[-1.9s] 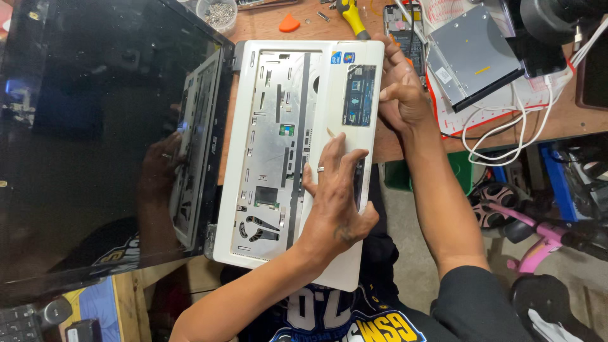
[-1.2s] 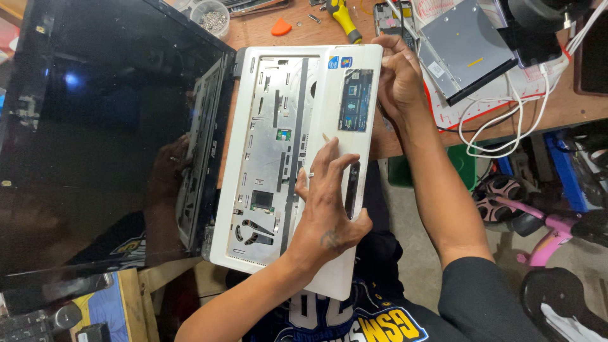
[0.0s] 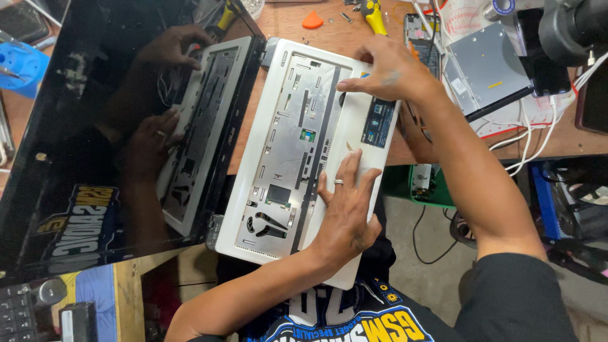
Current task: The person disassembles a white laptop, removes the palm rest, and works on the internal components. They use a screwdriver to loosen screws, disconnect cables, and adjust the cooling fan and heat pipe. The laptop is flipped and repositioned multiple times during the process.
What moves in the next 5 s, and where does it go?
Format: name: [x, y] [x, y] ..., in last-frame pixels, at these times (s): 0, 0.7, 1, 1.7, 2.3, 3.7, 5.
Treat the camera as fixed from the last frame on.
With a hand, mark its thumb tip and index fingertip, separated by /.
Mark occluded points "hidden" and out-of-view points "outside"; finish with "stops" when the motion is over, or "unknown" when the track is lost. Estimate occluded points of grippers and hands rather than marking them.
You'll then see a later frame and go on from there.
white laptop with black screen: [271, 147] [254, 157] [253, 162] [246, 159] [244, 158] [250, 151] [248, 153]
left hand: [368, 218]/[376, 172] [328, 142]/[301, 111] [293, 117]/[266, 94] [281, 107]/[263, 95] [283, 107]/[262, 93] [287, 98]/[269, 94] [300, 99]/[271, 91]
right hand: [341, 89]/[364, 63] [273, 58]/[275, 34] [269, 69]/[270, 41] [273, 73]/[291, 45] [275, 71]/[287, 39] [353, 82]/[365, 66] [349, 81]/[356, 67]

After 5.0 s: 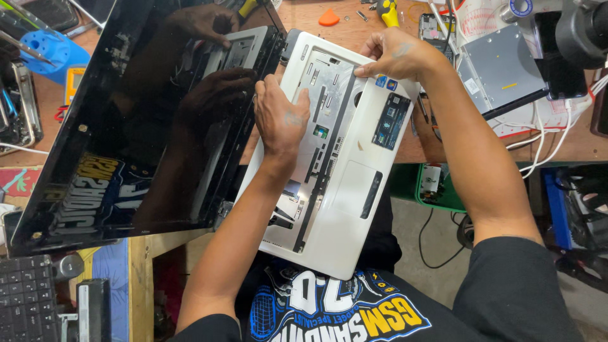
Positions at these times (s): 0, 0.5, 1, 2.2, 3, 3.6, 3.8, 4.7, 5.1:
white laptop with black screen: [255, 143] [257, 140] [251, 143] [265, 144] stops
left hand: [307, 92]/[280, 83] [308, 92]/[284, 83] [302, 104]/[278, 71] [319, 178]/[312, 168] [323, 186]/[327, 157] [318, 192]/[324, 176] [316, 197]/[321, 177] [313, 192]/[320, 167] [316, 146]/[325, 136]
right hand: [356, 77]/[364, 64] [357, 102]/[362, 61] [351, 97]/[365, 60] [350, 88]/[359, 61] [351, 88]/[360, 60] [352, 89]/[362, 61] [352, 90]/[362, 63] [352, 88]/[360, 58] [361, 82]/[361, 58]

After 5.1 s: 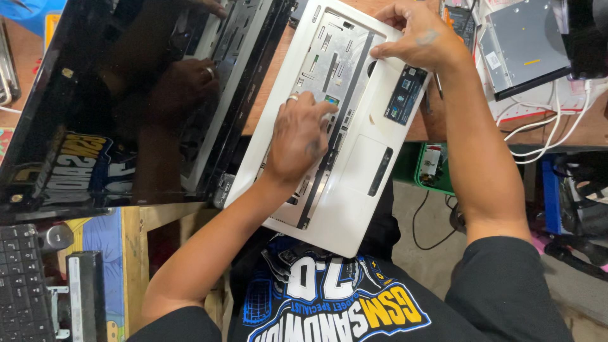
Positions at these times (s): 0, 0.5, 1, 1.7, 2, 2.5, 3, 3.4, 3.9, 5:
white laptop with black screen: [266, 114] [267, 116] [251, 110] [252, 105] [251, 105] [250, 106] [248, 107] [273, 114] [277, 114] [268, 119]
left hand: [321, 120]/[332, 110] [331, 68]/[337, 50] [308, 39]/[296, 43] [308, 39]/[297, 41] [314, 47]/[296, 40] [312, 41]/[296, 42] [313, 41]/[298, 43] [307, 40]/[299, 47] [304, 42]/[293, 42] [256, 100]/[254, 84]
right hand: [373, 54]/[374, 27] [377, 40]/[379, 32] [377, 38]/[379, 32] [378, 40]/[384, 18] [379, 43]/[389, 16] [390, 63]/[395, 34] [380, 68]/[398, 34] [380, 63]/[395, 36] [359, 71]/[372, 27] [324, 149]/[313, 134]

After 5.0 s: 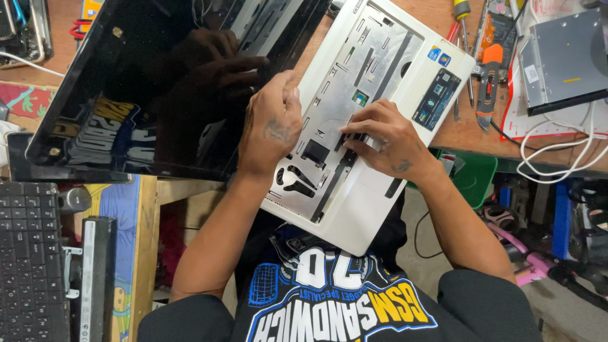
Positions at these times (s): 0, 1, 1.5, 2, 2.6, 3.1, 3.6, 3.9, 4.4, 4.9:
white laptop with black screen: [299, 109] [307, 98] [311, 109] [308, 106] [309, 108] [310, 107] [309, 115] [311, 118] [318, 123] [298, 100]
left hand: [292, 88]/[291, 72] [306, 89]/[299, 83] [337, 52]/[325, 36] [334, 50]/[320, 58] [335, 53]/[318, 56] [333, 58]/[315, 59] [333, 61]/[319, 56] [335, 65]/[325, 59] [339, 78]/[327, 40] [193, 193]/[181, 182]
right hand: [349, 148]/[342, 130] [390, 113]/[393, 105] [384, 117]/[386, 109] [425, 107]/[432, 95] [394, 151]/[401, 127] [393, 178]/[397, 161] [377, 164]/[383, 132] [380, 155]/[383, 114] [394, 131]/[419, 96] [396, 180]/[401, 165]

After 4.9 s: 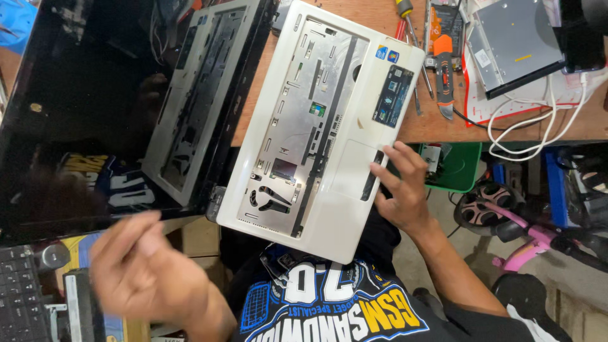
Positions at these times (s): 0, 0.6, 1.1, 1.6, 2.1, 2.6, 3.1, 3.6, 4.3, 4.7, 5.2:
white laptop with black screen: [261, 119] [268, 116] [264, 117] [261, 118] [294, 110] [309, 104] [312, 98] [317, 110] [281, 155] [276, 134] [283, 145]
left hand: [153, 235]/[142, 225] [150, 195]/[172, 215] [130, 189]/[161, 205] [142, 202]/[163, 182] [210, 202]/[223, 209] [240, 211]/[221, 189] [167, 248]/[203, 232] [171, 212]/[183, 178] [263, 262]/[263, 230] [268, 256]/[268, 225] [270, 251]/[275, 225]
right hand: [373, 179]/[373, 165] [360, 189]/[365, 171] [379, 167]/[399, 154] [397, 144]/[430, 134] [483, 102]/[481, 70] [488, 110]/[486, 59] [494, 139]/[515, 56] [506, 153]/[544, 34] [379, 257]/[312, 193] [291, 289]/[214, 235] [358, 262]/[299, 168]

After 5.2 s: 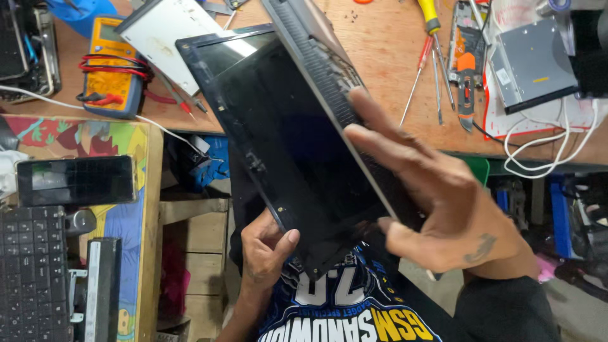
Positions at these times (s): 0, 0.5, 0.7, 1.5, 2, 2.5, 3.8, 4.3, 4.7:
white laptop with black screen: [318, 128] [361, 123] [359, 123] [372, 127] [385, 130] [385, 130] [343, 128] [317, 128] [300, 135]
left hand: [296, 232]/[300, 209] [283, 228]/[291, 201] [279, 221]/[269, 183] [327, 60]/[322, 51] [304, 29]/[308, 24] outside/[589, 10] [332, 93]/[267, 7] [284, 131]/[243, 75] [255, 147]/[258, 137]
right hand: [395, 224]/[352, 130] [486, 159]/[509, 38] [468, 174]/[491, 63] [447, 192]/[467, 86] [576, 162]/[594, 95] [571, 30]/[588, 12] [396, 105]/[399, 73] [359, 116]/[362, 79] [351, 108]/[360, 78]

